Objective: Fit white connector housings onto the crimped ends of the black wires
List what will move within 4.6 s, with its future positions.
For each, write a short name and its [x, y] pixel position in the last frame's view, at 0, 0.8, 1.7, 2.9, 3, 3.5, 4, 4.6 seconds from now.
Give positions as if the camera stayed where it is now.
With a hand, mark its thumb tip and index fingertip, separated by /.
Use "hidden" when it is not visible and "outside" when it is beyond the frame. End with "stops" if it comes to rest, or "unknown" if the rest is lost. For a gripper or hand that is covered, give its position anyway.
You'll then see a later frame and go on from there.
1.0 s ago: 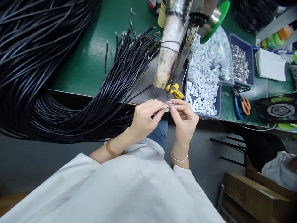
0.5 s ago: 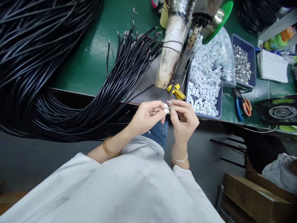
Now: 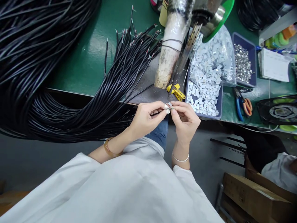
black cable: [158, 111] [168, 113] [160, 110] [157, 106] [157, 106] [158, 108] [149, 107] [159, 107]
white connector housing: [170, 105] [171, 106] [176, 105] stops
left hand: [169, 112]/[167, 114] [168, 113]/[169, 115] [170, 114]/[167, 112] [162, 110]/[163, 107] [160, 110]/[161, 107] [161, 112]/[161, 109] [159, 109]/[159, 105] [170, 109]/[169, 108]
right hand: [172, 110]/[170, 108] [174, 113]/[170, 112] [179, 110]/[180, 109] stops

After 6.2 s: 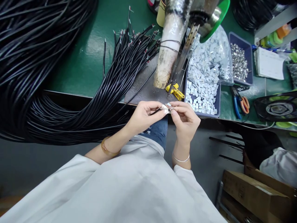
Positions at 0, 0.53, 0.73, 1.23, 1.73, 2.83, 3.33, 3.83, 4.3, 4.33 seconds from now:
black cable: [157, 111] [156, 113] [158, 113] [157, 116] [162, 110] [155, 104] [155, 102] [155, 99] [155, 96] [155, 96]
white connector housing: [169, 105] [167, 107] [167, 107] [176, 105] [184, 103] [170, 105] [171, 101] [171, 97] [171, 95] [171, 94]
left hand: [172, 112]/[170, 114] [169, 117]/[168, 116] [169, 118]/[169, 114] [173, 122]/[172, 123] [172, 110]/[169, 114] [170, 107]/[165, 108] [168, 104]/[167, 105] [167, 99]/[165, 102] [165, 96]/[166, 98] [165, 96]/[166, 99]
right hand: [171, 110]/[170, 109] [171, 113]/[169, 112] [170, 113]/[169, 112] [180, 112]/[179, 110] [187, 107]/[189, 107] [173, 112]/[172, 111] [176, 108]/[176, 107] [170, 107]/[169, 107] [170, 104]/[169, 104] [170, 104]/[170, 105]

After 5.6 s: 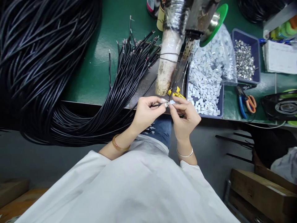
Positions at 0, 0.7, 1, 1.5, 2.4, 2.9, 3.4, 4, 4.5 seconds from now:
black cable: [157, 105] [156, 104] [157, 103] [157, 105] [156, 107] [155, 106] [157, 107] [159, 112] hidden
white connector housing: [172, 102] [171, 103] [172, 101] [172, 102] [171, 103] [171, 103] [172, 102] [173, 109] hidden
left hand: [167, 106]/[167, 106] [168, 105]/[166, 107] [167, 104]/[168, 106] [166, 106]/[167, 107] [166, 108]/[168, 107] [165, 107]/[166, 108] [166, 107]/[168, 107] [168, 113]/[170, 114] [118, 133]/[131, 116]
right hand: [171, 106]/[171, 107] [180, 110]/[181, 106] [172, 108]/[170, 108] [171, 108]/[171, 109] [171, 108]/[170, 109] [171, 108]/[171, 110] [171, 106]/[171, 107] [177, 113]/[176, 112] [121, 144]/[116, 137]

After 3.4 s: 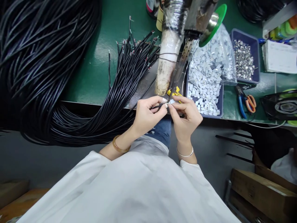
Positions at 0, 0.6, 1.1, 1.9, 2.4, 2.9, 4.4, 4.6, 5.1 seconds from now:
white connector housing: [172, 102] [172, 109] hidden hidden hidden hidden hidden hidden hidden
large bundle of black cables: [47, 68] [47, 68] [47, 68] [70, 68] [91, 93] [89, 79] [56, 78] stops
black cable: hidden hidden hidden hidden hidden hidden [152, 115] [162, 116] [175, 122]
left hand: [166, 107]/[168, 107] [168, 112]/[169, 114] [118, 133]/[131, 115] outside outside outside/[72, 6] [157, 120]/[162, 121] [166, 122]/[169, 117] [179, 127]/[177, 124]
right hand: [170, 106]/[170, 107] [176, 113]/[176, 112] [120, 144]/[116, 137] [58, 75]/[59, 72] [73, 71]/[70, 74] [75, 74]/[69, 80] [160, 131]/[157, 131] [186, 122]/[191, 115] [203, 109]/[201, 111]

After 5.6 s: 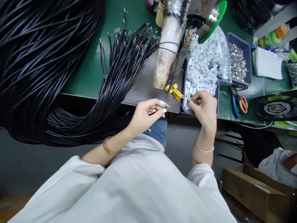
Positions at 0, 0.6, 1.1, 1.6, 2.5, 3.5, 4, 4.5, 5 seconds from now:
black cable: [161, 108] [161, 107] [153, 112] [161, 111] [158, 102] [158, 96] [157, 103] [155, 109] [158, 107]
white connector housing: [190, 100] [171, 104] [166, 105] [168, 103] [169, 101] [170, 96] [169, 102] stops
left hand: [167, 111]/[166, 107] [169, 109]/[165, 110] [165, 111]/[165, 115] [168, 111]/[164, 117] [170, 104]/[165, 106] [168, 97]/[165, 101] [166, 106]/[164, 108] [163, 110]/[164, 112] [165, 108]/[166, 109]
right hand: [191, 101]/[193, 103] [175, 107]/[174, 109] [170, 110]/[167, 109] [169, 111]/[167, 112] [170, 109]/[171, 110] [168, 106]/[167, 107] [173, 105]/[171, 104] [166, 109]/[166, 109] [172, 105]/[172, 106]

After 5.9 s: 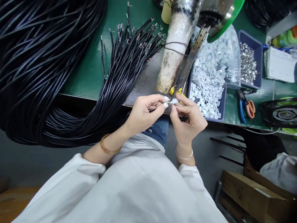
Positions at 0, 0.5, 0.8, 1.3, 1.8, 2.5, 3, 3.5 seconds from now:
black cable: [159, 106] [161, 106] [159, 105] [157, 111] [158, 108] [160, 101] [161, 104] [159, 131]
white connector housing: [174, 101] [174, 104] [175, 101] [174, 106] [172, 106] [173, 102] [173, 103] [169, 129]
left hand: [169, 107]/[170, 107] [168, 108]/[168, 109] [167, 107]/[169, 107] [168, 111]/[166, 111] [171, 111]/[169, 111] [170, 104]/[168, 106] [171, 106]/[167, 108] [162, 135]/[167, 125]
right hand: [173, 109]/[174, 110] [174, 110]/[173, 111] [173, 108]/[172, 108] [176, 110]/[175, 110] [174, 109]/[174, 111] [174, 110]/[174, 108] [173, 112]/[174, 114] [202, 106]/[199, 102]

